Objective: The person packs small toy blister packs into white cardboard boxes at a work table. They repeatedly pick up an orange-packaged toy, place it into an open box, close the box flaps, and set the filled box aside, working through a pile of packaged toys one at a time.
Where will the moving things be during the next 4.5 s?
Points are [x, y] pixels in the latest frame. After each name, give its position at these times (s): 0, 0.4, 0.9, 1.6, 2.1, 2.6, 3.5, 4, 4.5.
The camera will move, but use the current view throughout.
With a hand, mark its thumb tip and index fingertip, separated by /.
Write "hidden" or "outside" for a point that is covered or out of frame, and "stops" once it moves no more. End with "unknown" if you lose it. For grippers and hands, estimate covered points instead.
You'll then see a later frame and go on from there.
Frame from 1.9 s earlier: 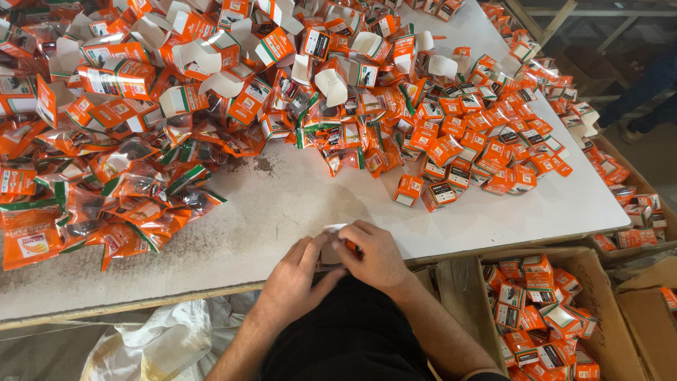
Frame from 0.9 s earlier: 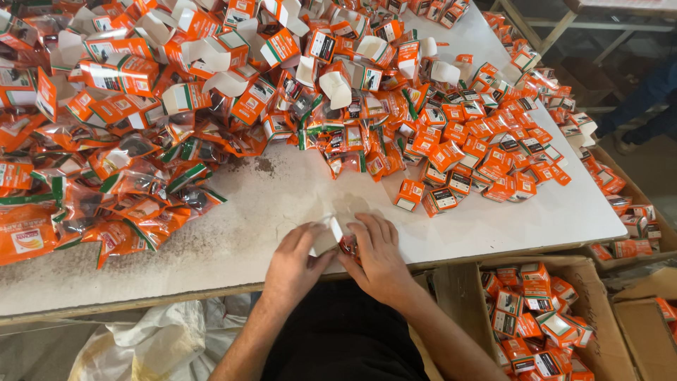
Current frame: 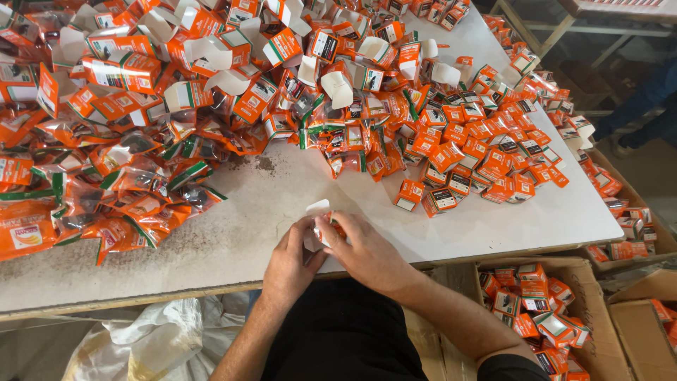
small orange carton: [316, 229] [323, 236] [323, 236] [326, 228] [328, 241] [323, 243] hidden hidden hidden
small orange carton: [337, 90] [337, 90] [337, 90] [337, 90] [337, 90] [337, 90] [337, 90] [302, 168] [271, 239]
orange plastic toy packet: [331, 230] [325, 241] [324, 243] hidden hidden hidden hidden hidden hidden
orange plastic toy packet: [347, 163] [347, 163] [347, 163] [347, 163] [347, 163] [347, 163] [347, 163] [341, 161] [374, 208]
left hand: [327, 250]/[311, 218] [332, 255]/[321, 230] [329, 254]/[323, 231] [325, 256]/[326, 239] [326, 259]/[317, 241] [325, 260]/[315, 242] [327, 205]/[330, 181] [336, 121]/[334, 106] [269, 261]/[271, 238]
right hand: [330, 251]/[322, 219] [330, 248]/[331, 232] [331, 252]/[331, 229] [334, 251]/[334, 226] [335, 252]/[329, 232] [328, 259]/[322, 241] [406, 172]/[420, 142] [325, 191]/[322, 166] [340, 246]/[346, 223]

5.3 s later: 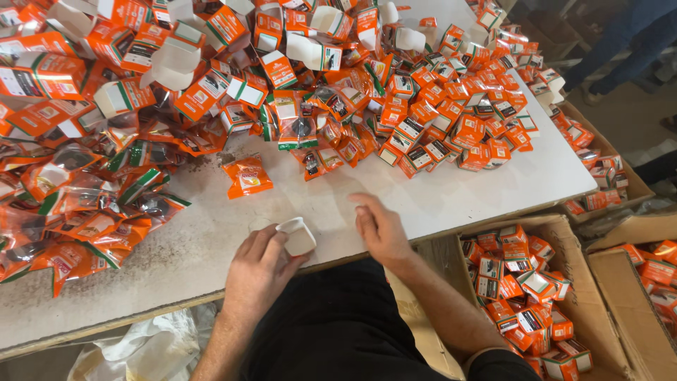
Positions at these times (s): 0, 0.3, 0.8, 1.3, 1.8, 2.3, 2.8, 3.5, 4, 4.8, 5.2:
small orange carton: [295, 237] [305, 236] [297, 225] [300, 224] [301, 227] [293, 225] [297, 222] [299, 226] [296, 226] [298, 229] [353, 184]
orange plastic toy packet: [333, 213] [326, 221] [329, 245] [331, 269] [336, 295] [320, 267] [301, 233] [301, 231] hidden hidden hidden
left hand: [301, 260]/[282, 235] [297, 263]/[291, 241] [300, 248]/[283, 232] [303, 250]/[292, 217] [299, 251]/[293, 229] [300, 257]/[289, 210] [305, 255]/[296, 219] [305, 249]/[284, 230] [303, 249]/[298, 233] [302, 248]/[294, 233] [262, 214]/[257, 186]
right hand: [357, 214]/[349, 199] [311, 224]/[315, 203] [316, 239]/[315, 209] [319, 233]/[320, 218] [332, 311]/[320, 288] [305, 250]/[294, 231] [310, 246]/[306, 229] [306, 224]/[311, 214] [312, 239]/[305, 224] [308, 244]/[299, 230] [351, 202]/[349, 189]

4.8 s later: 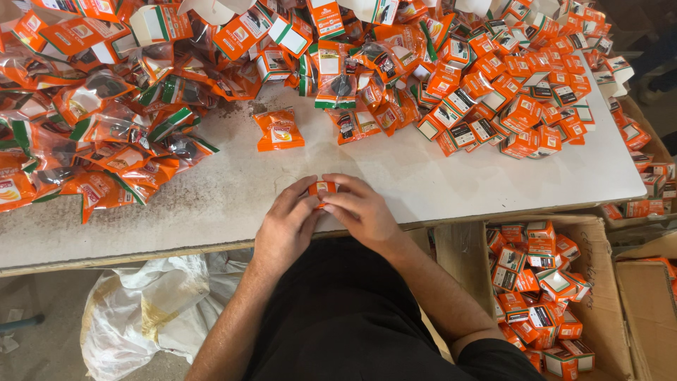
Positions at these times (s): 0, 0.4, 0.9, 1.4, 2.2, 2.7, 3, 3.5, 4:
small orange carton: [323, 192] [385, 153] [419, 136] stops
orange plastic toy packet: [278, 130] [278, 130] [319, 166] [370, 185] [351, 188] [338, 190] [328, 196] [327, 194] [331, 186]
left hand: [322, 212]/[316, 196] [286, 172]/[285, 142] [230, 15]/outside [289, 195]/[294, 184] [328, 214]/[309, 193] [328, 211]/[317, 173] [328, 212]/[321, 180] [329, 211]/[322, 181] [327, 208]/[325, 187]
right hand: [328, 209]/[321, 193] [377, 173]/[378, 158] [310, 196]/[312, 165] [353, 179]/[355, 175] [335, 193]/[346, 180] [337, 213]/[340, 190] [338, 210]/[328, 181] [330, 196]/[328, 182] [334, 199]/[338, 171]

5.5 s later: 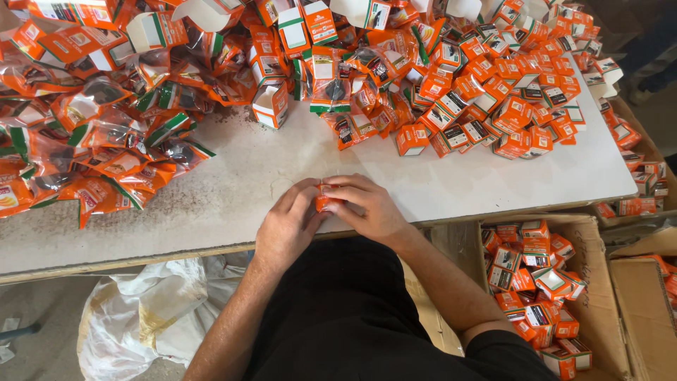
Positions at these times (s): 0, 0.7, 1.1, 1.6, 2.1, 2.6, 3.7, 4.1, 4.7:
small orange carton: [326, 198] [328, 196] [326, 195] [341, 191] [394, 143] stops
small orange carton: [271, 104] [271, 104] [271, 104] [271, 104] [269, 132] [298, 201] [326, 193] [323, 187] [323, 186]
orange plastic toy packet: [353, 127] [353, 127] [353, 127] [353, 127] [341, 119] [343, 204] [350, 194] [365, 193] [338, 201]
left hand: [328, 215]/[318, 192] [329, 216]/[321, 196] [321, 215]/[317, 203] [315, 213]/[322, 196] [278, 154]/[275, 141] [322, 223]/[299, 196] [324, 215]/[313, 194] [323, 211]/[318, 173] [324, 214]/[323, 179]
right hand: [331, 210]/[326, 193] [336, 210]/[327, 195] [334, 216]/[324, 196] [349, 206]/[343, 186] [318, 151]/[320, 115] [342, 211]/[340, 195] [335, 198]/[346, 176] [358, 203]/[371, 178] [347, 211]/[331, 189]

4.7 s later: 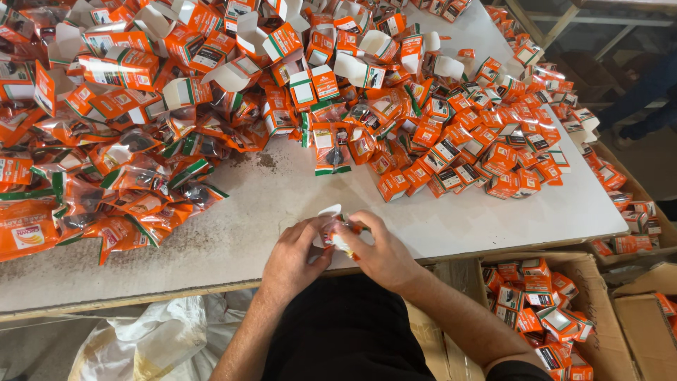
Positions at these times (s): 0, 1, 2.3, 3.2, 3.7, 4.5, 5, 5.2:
small orange carton: [327, 225] [326, 225] [332, 237] [329, 234] [416, 167] [404, 159] [395, 154] [395, 154]
small orange carton: [233, 74] [233, 74] [233, 74] [233, 74] [233, 74] [233, 74] [259, 87] [295, 150]
orange plastic toy packet: [342, 239] [328, 235] hidden hidden hidden hidden hidden hidden
orange plastic toy packet: hidden hidden hidden hidden hidden [363, 130] [354, 170] [350, 186]
left hand: [327, 253]/[327, 219] [331, 253]/[325, 229] [326, 254]/[315, 235] [322, 255]/[323, 240] [324, 256]/[320, 240] [308, 158]/[302, 137] [270, 90]/[265, 85] [284, 159]/[283, 148]
right hand: [350, 250]/[335, 229] [334, 241]/[330, 224] [333, 256]/[330, 234] [335, 256]/[328, 240] [413, 179]/[422, 163] [379, 134]/[382, 127] [321, 231]/[321, 206] [341, 226]/[340, 216]

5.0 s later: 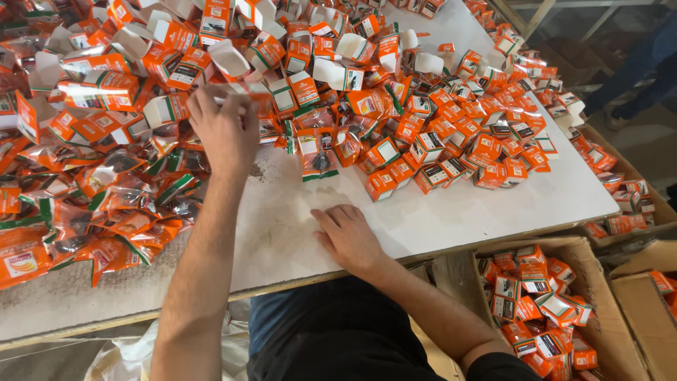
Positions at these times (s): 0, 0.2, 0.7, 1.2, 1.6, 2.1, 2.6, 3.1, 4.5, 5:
small orange carton: [241, 98] [281, 157] [310, 223] [307, 234] [310, 230] [313, 230] [314, 231] [314, 225] [324, 242] [319, 235]
orange plastic toy packet: [343, 172] [341, 188] [334, 228] [342, 238] [348, 247] [321, 225] [317, 236] [315, 234] hidden hidden
left hand: [253, 100]/[247, 95] [272, 167]/[270, 156] [308, 263]/[320, 243] [310, 265]/[294, 251] [316, 247]/[298, 221] [322, 252]/[304, 222] [323, 250]/[304, 225] [317, 249]/[300, 228] [326, 257]/[308, 239] [319, 261]/[316, 248]
right hand: [316, 235]/[313, 210] [336, 229]/[334, 219] [321, 229]/[322, 212] [322, 222]/[322, 212] [345, 261]/[350, 230] [331, 251]/[311, 227] [326, 239]/[325, 227] [319, 250]/[314, 225] [328, 251]/[322, 236] [332, 256]/[321, 240]

